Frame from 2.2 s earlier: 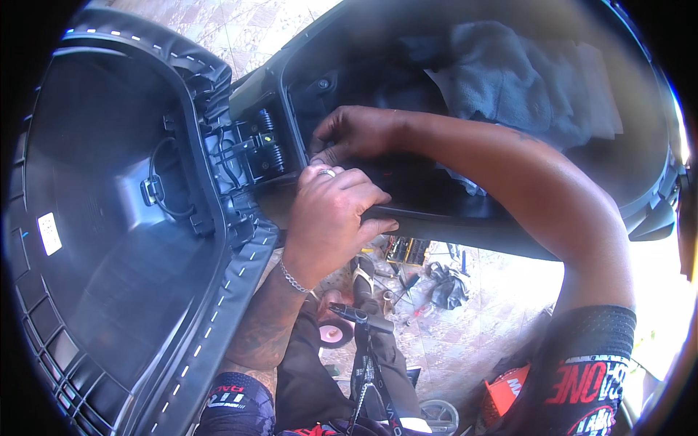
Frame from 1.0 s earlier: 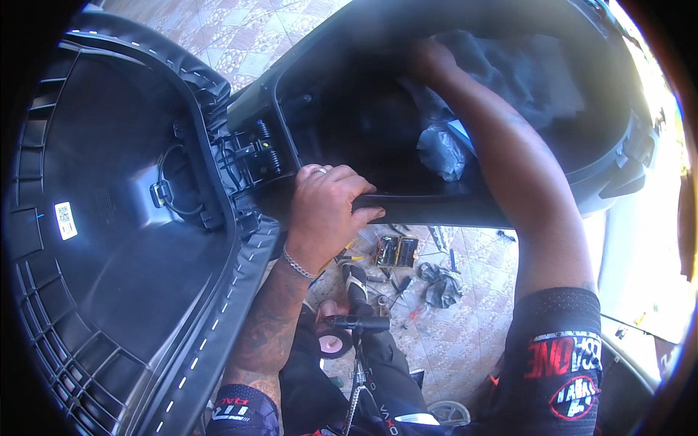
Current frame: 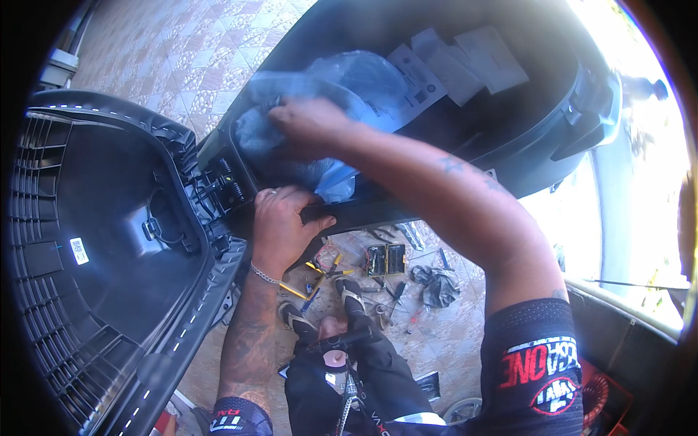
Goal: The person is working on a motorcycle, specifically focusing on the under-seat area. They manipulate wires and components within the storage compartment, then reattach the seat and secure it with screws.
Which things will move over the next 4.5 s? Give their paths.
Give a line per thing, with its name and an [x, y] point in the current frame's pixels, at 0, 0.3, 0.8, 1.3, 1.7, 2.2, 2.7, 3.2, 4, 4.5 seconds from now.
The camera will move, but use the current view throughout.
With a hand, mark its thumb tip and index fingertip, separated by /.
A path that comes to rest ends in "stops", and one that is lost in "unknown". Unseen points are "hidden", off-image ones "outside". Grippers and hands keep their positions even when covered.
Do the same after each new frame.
grey-blue cloth: [297, 107] [318, 120] hidden hidden hidden hidden hidden hidden hidden hidden
left hand: [330, 223]/[316, 206] [331, 223]/[318, 201] [315, 235]/[304, 218] [292, 317]/[270, 296] [278, 323]/[254, 308] [264, 333]/[233, 322] [264, 350]/[228, 345] [255, 355]/[221, 350] [201, 317]/[187, 315] [195, 310]/[185, 310]
right hand: [275, 159]/[284, 125] [340, 131]/[338, 107] [404, 289]/[394, 298] [313, 300]/[312, 298] [296, 280]/[292, 278] [269, 307]/[262, 300] [207, 307]/[193, 294] [194, 335]/[183, 337] [211, 329]/[202, 334] [199, 306]/[188, 315]

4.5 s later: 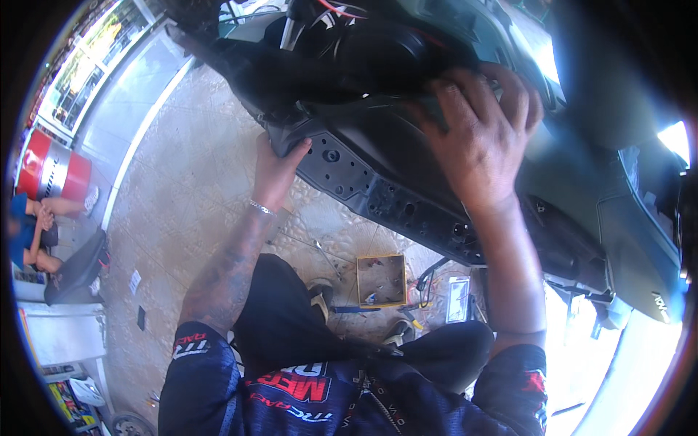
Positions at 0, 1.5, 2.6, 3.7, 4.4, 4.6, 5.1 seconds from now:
left hand: [308, 141]/[286, 131] [319, 136]/[292, 132] [322, 138]/[294, 131] [316, 139]/[271, 115] [281, 129]/[242, 112] [274, 118]/[256, 110] [258, 107]/[259, 94]
right hand: [433, 108]/[436, 80] [338, 107]/[342, 103] [345, 105]/[339, 103] [291, 106]/[292, 98] [427, 364]/[429, 368] [373, 380]/[372, 384] [425, 393]/[431, 397]

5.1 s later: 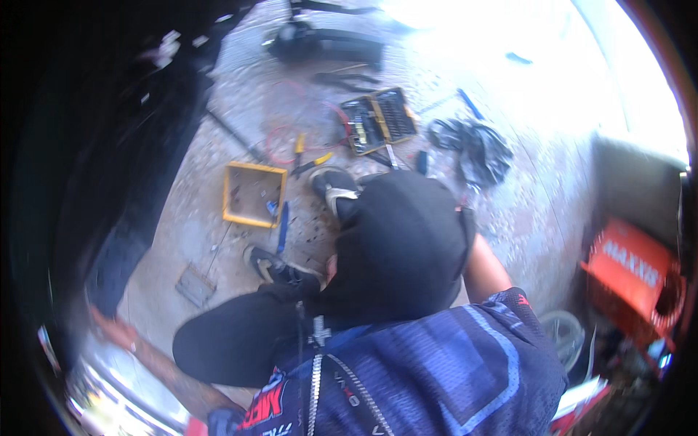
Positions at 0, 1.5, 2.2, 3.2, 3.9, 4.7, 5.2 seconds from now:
screwdriver with dark blue handle: [422, 165] [255, 193] [284, 251] [292, 225] stops
left hand: [94, 313]/[90, 306] [115, 294]/[113, 302] [116, 287]/[113, 286] [119, 280]/[116, 279] [118, 279]/[114, 279] [123, 278]/[120, 276] [120, 273]/[116, 272]
right hand: [430, 176]/[441, 168] [266, 187]/[264, 184] [297, 254]/[297, 239] [188, 118]/[195, 131] [209, 106]/[203, 126] [270, 201]/[268, 200] [166, 158]/[165, 160]

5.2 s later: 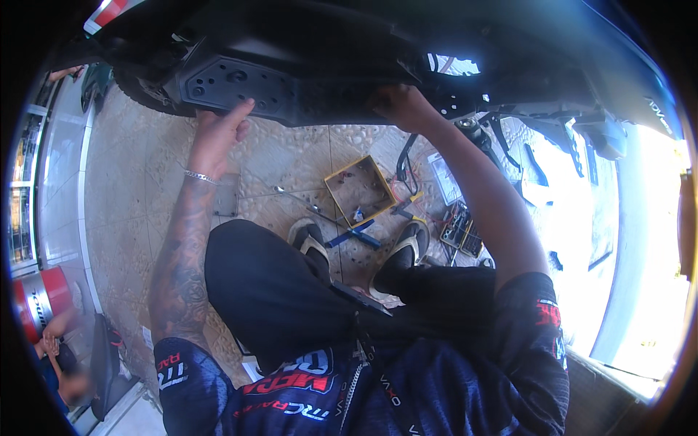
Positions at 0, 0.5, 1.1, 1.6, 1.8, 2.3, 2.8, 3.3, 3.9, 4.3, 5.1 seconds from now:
screwdriver with dark blue handle: [363, 237] [363, 237] [363, 237] [363, 237] [363, 237] [363, 237] [363, 238] [370, 177] hidden hidden [391, 38]
left hand: [250, 102]/[232, 96] [250, 103]/[232, 96] [248, 103]/[235, 97] [250, 104]/[230, 96] [250, 103]/[229, 93] [253, 102]/[237, 94] [253, 101]/[239, 97] [251, 104]/[236, 98] [225, 95]/[225, 103] [245, 99]/[244, 93] [368, 92]/[367, 87]
right hand: [380, 106]/[370, 103] [380, 104]/[375, 103] [381, 110]/[378, 105] [380, 109]/[379, 107] [378, 108]/[380, 106] [366, 222]/[375, 211] [366, 242]/[365, 234] [373, 191]/[382, 170] [263, 49]/[284, 31] [260, 44]/outside [382, 81]/[387, 73]

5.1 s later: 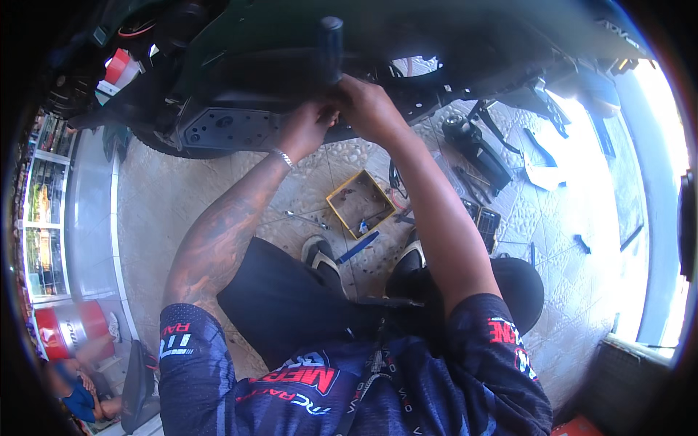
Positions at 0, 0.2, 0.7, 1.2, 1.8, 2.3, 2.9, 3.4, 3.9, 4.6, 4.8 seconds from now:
screwdriver with dark blue handle: [332, 61] [337, 61] [333, 69] [342, 67] [335, 71] [336, 68] [341, 81] [331, 87] stops
left hand: [333, 112]/[334, 108] [345, 116]/[346, 115] [350, 116]/[349, 115] [351, 117]/[350, 116] [347, 120]/[347, 120] [351, 120]/[350, 119] [354, 118]/[357, 118] stops
right hand: [333, 100]/[337, 92] [341, 100]/[344, 93] [341, 102]/[343, 97] [345, 102]/[345, 98] [343, 104]/[346, 98] [340, 106]/[344, 99] [340, 58]/[339, 44] [311, 77]/[307, 62] [321, 80]/[337, 69] [323, 87]/[332, 68] [327, 88]/[328, 67]

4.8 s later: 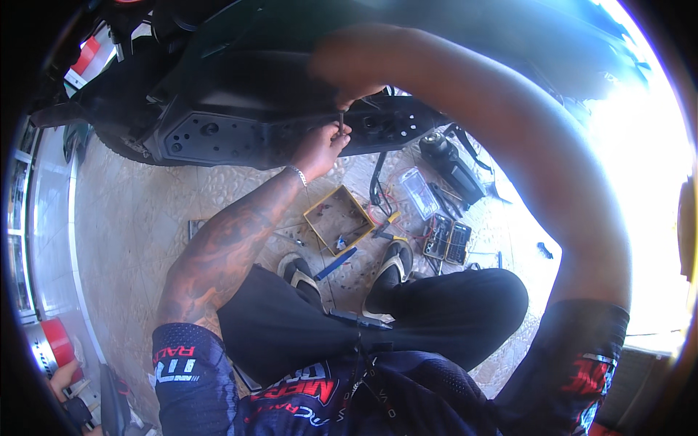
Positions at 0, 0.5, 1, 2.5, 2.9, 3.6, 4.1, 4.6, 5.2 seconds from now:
screwdriver with dark blue handle: [342, 106] [332, 98] [290, 97] [300, 82] [301, 85] [327, 83] [398, 68] [384, 71] [394, 72]
left hand: [347, 138]/[347, 134] [344, 134]/[342, 131] [339, 135]/[341, 141] [338, 145]/[340, 155] [341, 145]/[342, 158] [359, 145]/[359, 152] [396, 131]/[385, 131] stops
right hand: [338, 105]/[340, 81] [314, 100]/[326, 73] [340, 161]/[334, 152] [403, 134]/[402, 131] [399, 136]/[401, 130] [355, 136]/[350, 120] [396, 116]/[399, 108] [399, 122]/[395, 110] [392, 117]/[398, 106]

